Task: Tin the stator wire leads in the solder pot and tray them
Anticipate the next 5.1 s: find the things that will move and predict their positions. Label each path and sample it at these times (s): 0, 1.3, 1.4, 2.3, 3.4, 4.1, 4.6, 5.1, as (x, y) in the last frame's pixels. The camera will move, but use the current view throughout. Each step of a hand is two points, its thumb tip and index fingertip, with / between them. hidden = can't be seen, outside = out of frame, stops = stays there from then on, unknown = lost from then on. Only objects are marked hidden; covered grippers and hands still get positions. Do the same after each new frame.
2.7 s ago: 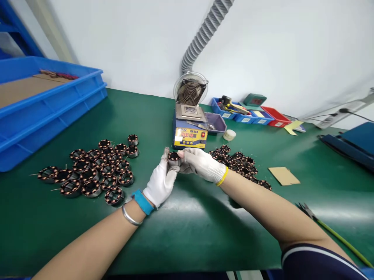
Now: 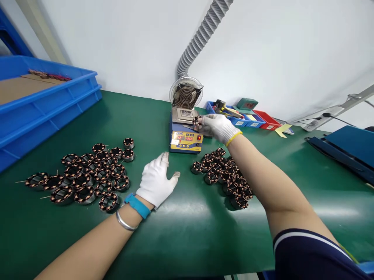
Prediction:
copper-wound stator: (198, 123) (194, 171) (192, 170) (190, 169) hidden hidden hidden hidden
copper-wound stator: (128, 155) (167, 167) (167, 167) (166, 170) (175, 182) (176, 184) (184, 177) (184, 178)
left hand: (176, 172)/(167, 153) (177, 188)/(171, 168) (177, 188)/(171, 168) (170, 174)/(166, 169) (174, 188)/(176, 174) (179, 185)/(179, 167) (178, 190)/(175, 195) (175, 179)/(172, 187)
right hand: (198, 119)/(197, 121) (190, 173)/(192, 169) (191, 172)/(192, 170) (190, 175)/(189, 168) (178, 200)/(179, 174) (180, 185)/(178, 172) (183, 181)/(184, 168) (183, 181)/(186, 169)

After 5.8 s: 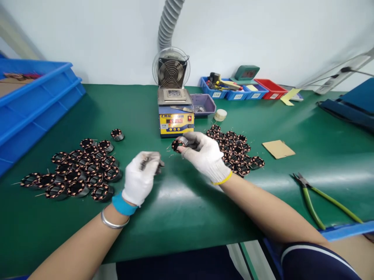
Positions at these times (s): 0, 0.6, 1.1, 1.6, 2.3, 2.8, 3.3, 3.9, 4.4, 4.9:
copper-wound stator: (179, 144) (176, 99) (174, 75) (163, 96) (181, 75) (176, 85) (159, 147) (181, 77) hidden hidden
left hand: (159, 158)/(159, 157) (178, 168)/(178, 160) (178, 168)/(178, 160) (171, 155)/(163, 140) (170, 156)/(161, 140) (169, 154)/(160, 139) (160, 154)/(148, 137) (172, 160)/(160, 142) stops

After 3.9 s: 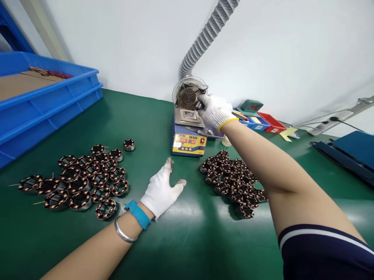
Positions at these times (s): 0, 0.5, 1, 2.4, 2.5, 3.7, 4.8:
left hand: (181, 180)/(170, 158) (181, 181)/(171, 160) (181, 181)/(172, 160) (181, 181)/(173, 160) (181, 180)/(173, 159) (160, 173)/(141, 164) (132, 182)/(123, 183)

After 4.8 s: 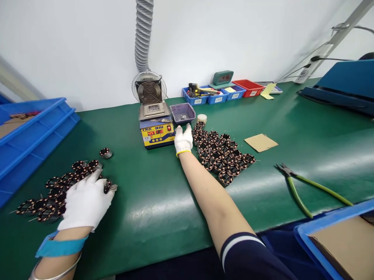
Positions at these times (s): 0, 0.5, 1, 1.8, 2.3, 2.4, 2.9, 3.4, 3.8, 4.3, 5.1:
copper-wound stator: (108, 187) (153, 174) (153, 171) (152, 172) (152, 173) (153, 171) (155, 169) (154, 170) (152, 167) (153, 110) (152, 97)
left hand: (112, 184)/(107, 187) (161, 175)/(152, 165) (156, 174)/(154, 168) (158, 176)/(156, 165) (154, 176)/(155, 164) (153, 177)/(155, 175) (146, 171)/(146, 179) (154, 180)/(151, 184) (144, 174)/(143, 180) (153, 173)/(153, 177) (160, 174)/(161, 172)
right hand: (179, 126)/(188, 123) (171, 154)/(177, 141) (159, 165)/(157, 164) (159, 165)/(158, 160) (156, 176)/(157, 160) (156, 175)/(157, 160) (157, 175)/(158, 158) (157, 174)/(158, 158) (157, 172)/(155, 156) (156, 115)/(154, 102) (158, 104)/(154, 96)

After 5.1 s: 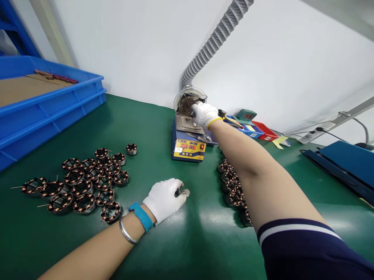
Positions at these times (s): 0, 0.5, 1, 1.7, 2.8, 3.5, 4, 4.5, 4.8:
copper-wound stator: (195, 111) (182, 129) (169, 169) (203, 113) (200, 116) (210, 146) (219, 170) stops
copper-wound stator: (122, 178) (122, 178) (122, 178) (122, 178) (122, 178) (136, 175) (145, 173) (173, 181) (173, 182)
left hand: (186, 191)/(182, 188) (178, 176)/(171, 160) (170, 174)/(163, 156) (182, 182)/(171, 160) (182, 182)/(173, 161) (166, 185)/(152, 176) (150, 174)/(145, 175) (177, 184)/(173, 170) (174, 185)/(173, 175)
right hand: (195, 119)/(193, 110) (183, 131)/(183, 122) (168, 164)/(171, 169) (199, 116)/(201, 112) (196, 119)/(198, 114) unknown

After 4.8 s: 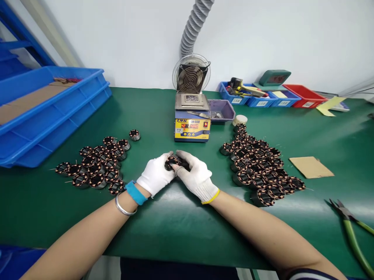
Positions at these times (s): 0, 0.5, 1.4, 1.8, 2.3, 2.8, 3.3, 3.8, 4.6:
copper-wound stator: (172, 163) (176, 159) (180, 151) (176, 155) (177, 155) (197, 101) (200, 83) (202, 75) (168, 154)
left hand: (175, 166)/(175, 156) (173, 158)/(168, 164) (171, 160)/(170, 163) (186, 164)/(180, 167) (172, 158)/(167, 166) (179, 159)/(178, 161) (184, 166)/(184, 161) (184, 166)/(184, 160) (170, 156)/(169, 140)
right hand: (174, 165)/(175, 151) (176, 160)/(179, 147) (182, 150)/(180, 142) (177, 154)/(177, 143) (174, 158)/(179, 141) (195, 106)/(201, 88) (198, 93)/(197, 81) (200, 85)/(201, 73) (168, 144)/(175, 153)

